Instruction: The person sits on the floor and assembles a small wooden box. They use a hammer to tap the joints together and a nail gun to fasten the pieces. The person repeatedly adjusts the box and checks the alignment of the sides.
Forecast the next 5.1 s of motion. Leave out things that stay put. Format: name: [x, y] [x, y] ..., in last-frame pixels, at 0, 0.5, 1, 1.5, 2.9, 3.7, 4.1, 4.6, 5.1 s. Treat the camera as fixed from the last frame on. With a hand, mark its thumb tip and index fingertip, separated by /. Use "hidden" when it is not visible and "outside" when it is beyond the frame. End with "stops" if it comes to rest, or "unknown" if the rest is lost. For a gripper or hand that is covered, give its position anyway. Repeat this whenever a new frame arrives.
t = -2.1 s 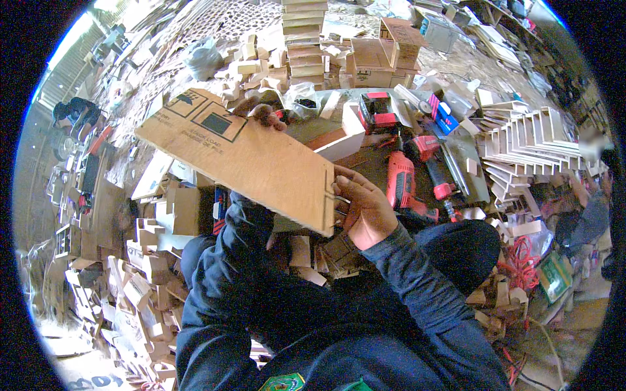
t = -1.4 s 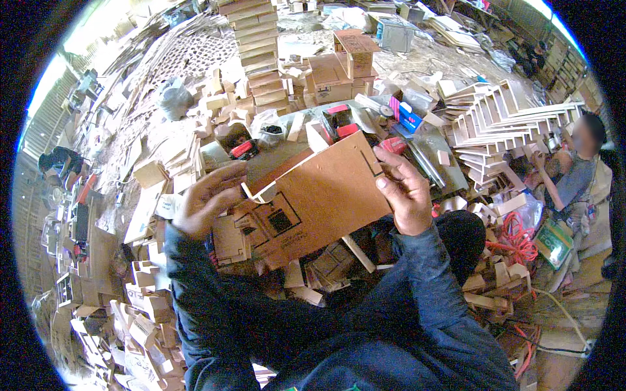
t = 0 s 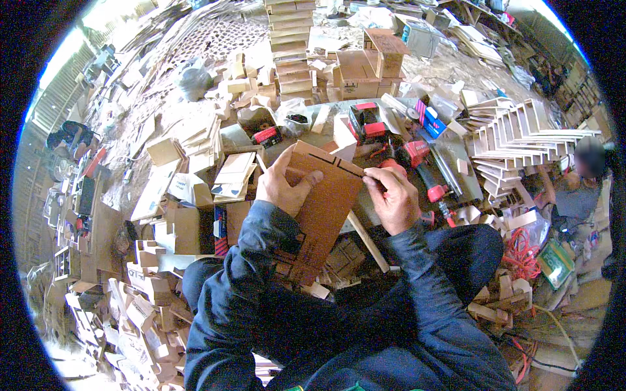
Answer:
plywood panel with printed marks and a notch: [313, 213] [317, 210] [278, 184] [267, 148] [310, 169] [306, 187] [306, 185] [310, 187] [312, 191]
partly assembled wooden box frame: [342, 140] [342, 140] [342, 140] [312, 185] [402, 135] [425, 171] [417, 171] [410, 165] [386, 156]
left hand: [318, 176]/[294, 147] [320, 183]/[302, 163] [273, 162]/[263, 143] [274, 144]/[276, 120] [320, 173]/[312, 138] [276, 159]/[266, 147] [280, 154]/[276, 143] [335, 165]/[332, 152] [341, 165]/[337, 154]
right hand: [366, 179]/[369, 170] [360, 201]/[364, 197] [372, 160]/[372, 152] [345, 158]/[355, 148] [347, 165]/[353, 157] [344, 191]/[349, 180] [337, 191]/[342, 185] [342, 195]/[345, 186] [343, 197]/[347, 186]

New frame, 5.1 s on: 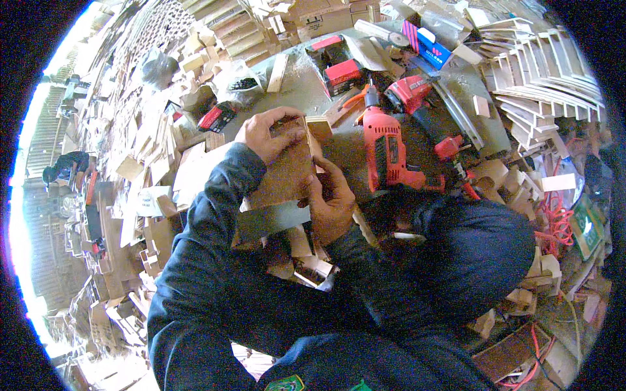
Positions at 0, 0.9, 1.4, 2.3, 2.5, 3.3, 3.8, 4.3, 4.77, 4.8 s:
plywood panel with printed marks and a notch: [269, 176] [260, 174] [266, 166] [256, 156] [267, 150] [253, 162] [246, 166] [248, 165] [245, 167] [242, 170]
partly assembled wooden box frame: [318, 137] [319, 135] [319, 133] hidden hidden hidden [323, 127] stops
left hand: [301, 133]/[297, 116] [303, 130]/[300, 113] [303, 130]/[300, 113] [326, 119]/[322, 114] [330, 114]/[327, 112] [321, 125]/[317, 111] [310, 125]/[308, 114] [310, 120]/[306, 110] [302, 119]/[298, 110] [302, 119]/[299, 110]
right hand: [309, 176]/[314, 159] [310, 176]/[318, 160] [308, 181]/[320, 164] [344, 166]/[349, 152] [341, 143]/[347, 131] [190, 239]/[194, 238] [191, 240]/[191, 235] [175, 241]/[177, 237] [302, 86]/[310, 79] [308, 91]/[315, 84]

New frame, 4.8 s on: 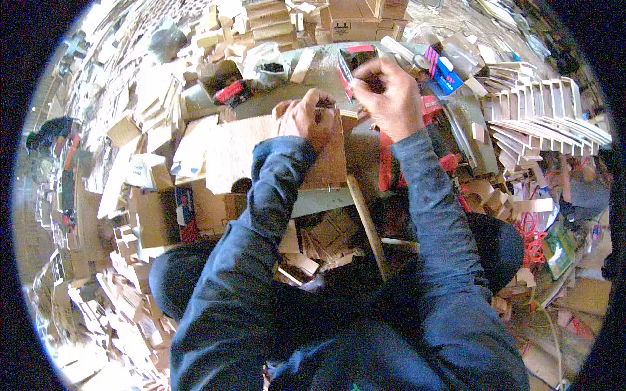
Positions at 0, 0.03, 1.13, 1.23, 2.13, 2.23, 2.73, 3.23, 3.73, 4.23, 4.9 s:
partly assembled wooden box frame: [346, 125] [346, 125] [320, 186] [321, 186] [322, 185] [321, 185] [320, 185] [320, 185] [319, 185] [325, 184] [325, 185]
wooden-handled hammer: [368, 225] [368, 225] [368, 225] [368, 225] [368, 225] [368, 225] [369, 210] [380, 135] [381, 131] [371, 137] [371, 139]
small metal nail: [349, 88] [354, 93] [338, 107] [339, 106] [335, 106] [333, 108] [334, 109] [335, 109] [334, 110] hidden hidden
left hand: [328, 112]/[325, 103] [329, 112]/[325, 103] [330, 112]/[328, 101] [330, 112]/[326, 101] [337, 115]/[331, 103] [336, 114]/[332, 104] [337, 114]/[330, 105] [336, 115]/[331, 105] [340, 117]/[331, 104] [346, 133]/[322, 106] [346, 131]/[322, 108]
right hand: [348, 80]/[357, 76] [352, 87]/[358, 82] [346, 110]/[339, 97] [346, 109]/[340, 97] [350, 109]/[341, 101] [359, 121]/[353, 110] [369, 233]/[377, 205] [389, 167]/[397, 146] [391, 168]/[397, 150] [396, 156]/[407, 154] [384, 170]/[397, 171]

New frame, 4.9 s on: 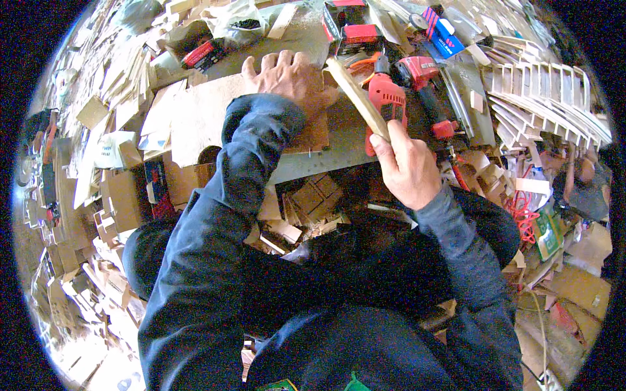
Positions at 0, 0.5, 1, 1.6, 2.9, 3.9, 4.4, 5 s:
partly assembled wooden box frame: [305, 149] [330, 77] [303, 149] [301, 144] [301, 144] [301, 144] [301, 144] [310, 146]
wooden-handled hammer: [358, 98] [460, 71] [367, 97] [412, 109] [412, 124] [418, 129] [419, 129] [367, 125]
left hand: [329, 90]/[303, 65] [328, 92]/[301, 63] [330, 90]/[305, 61] [145, 154]/[138, 155] [160, 121]/[156, 123] [310, 96]/[306, 89] [310, 95]/[307, 87] [311, 96]/[310, 54]
right hand: [373, 133]/[387, 136] [402, 125]/[410, 117] [377, 127]/[391, 132] [415, 146]/[402, 141] [398, 168]/[402, 154] [404, 167]/[402, 159] [406, 165]/[404, 159] [383, 171]/[398, 168]

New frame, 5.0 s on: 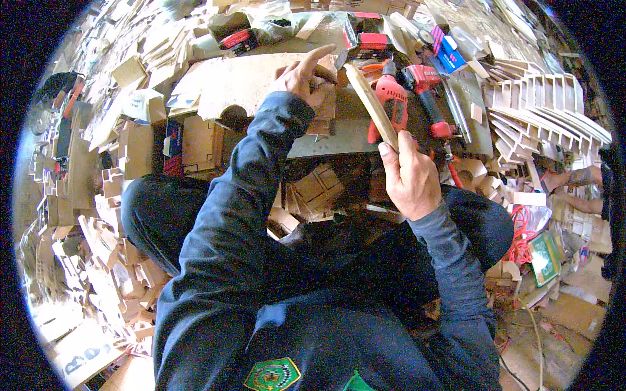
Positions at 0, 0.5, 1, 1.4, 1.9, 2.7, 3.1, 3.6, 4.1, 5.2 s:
plywood panel with printed marks and a notch: [256, 86] [258, 87] [259, 86] [261, 86] [282, 95] [281, 78] [271, 81] [265, 87] [267, 89] [266, 80]
partly assembled wooden box frame: [319, 125] [319, 127] [321, 125] [320, 125] [298, 133] [287, 138] [251, 102] [251, 106] [254, 106] [262, 98]
wooden-handled hammer: [370, 103] [385, 99] [427, 99] [373, 116] [358, 119] [345, 75] [345, 75] [345, 75] hidden hidden
left hand: [326, 86]/[330, 50] [324, 85]/[315, 40] [316, 83]/[314, 39] [313, 82]/[314, 42] [268, 75]/[246, 69] [250, 87]/[257, 89] [295, 134]/[276, 126] [307, 130]/[290, 125] [308, 125]/[288, 127] [317, 130]/[295, 128]
right hand: [381, 145]/[395, 147] [389, 143]/[402, 141] [393, 143]/[399, 140] [375, 153]/[387, 157] [360, 156]/[372, 133] [311, 133]/[308, 107] [305, 125]/[299, 111] [312, 125]/[301, 111] [318, 125]/[304, 113] [162, 157]/[169, 154]

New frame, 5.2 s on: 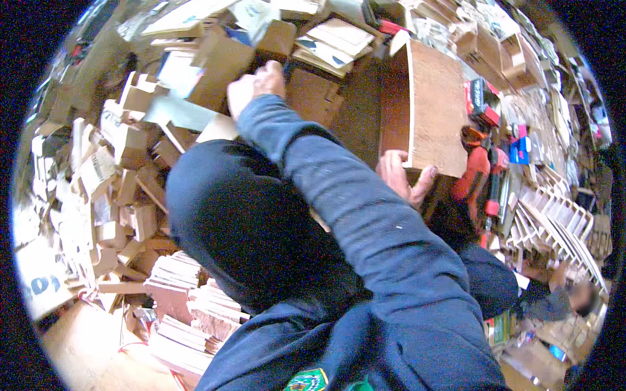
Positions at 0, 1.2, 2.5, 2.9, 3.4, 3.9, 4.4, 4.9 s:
partly assembled wooden box frame: [394, 106] [394, 89] [395, 112] [393, 114] [393, 109] [391, 102] stops
wooden-handled hammer: hidden hidden hidden hidden [458, 136] [487, 200] [424, 218] [484, 230]
left hand: [428, 168]/[403, 151] [424, 166]/[398, 150] [427, 171]/[404, 156] [426, 172]/[400, 154] [423, 167]/[396, 152] [420, 162]/[394, 149] stops
right hand: [235, 93]/[241, 93] [396, 143]/[389, 129] [423, 171]/[425, 168] [421, 174]/[422, 168] [415, 206]/[435, 186] [455, 245]/[453, 231] [430, 275]/[439, 270] [448, 267]/[457, 259]

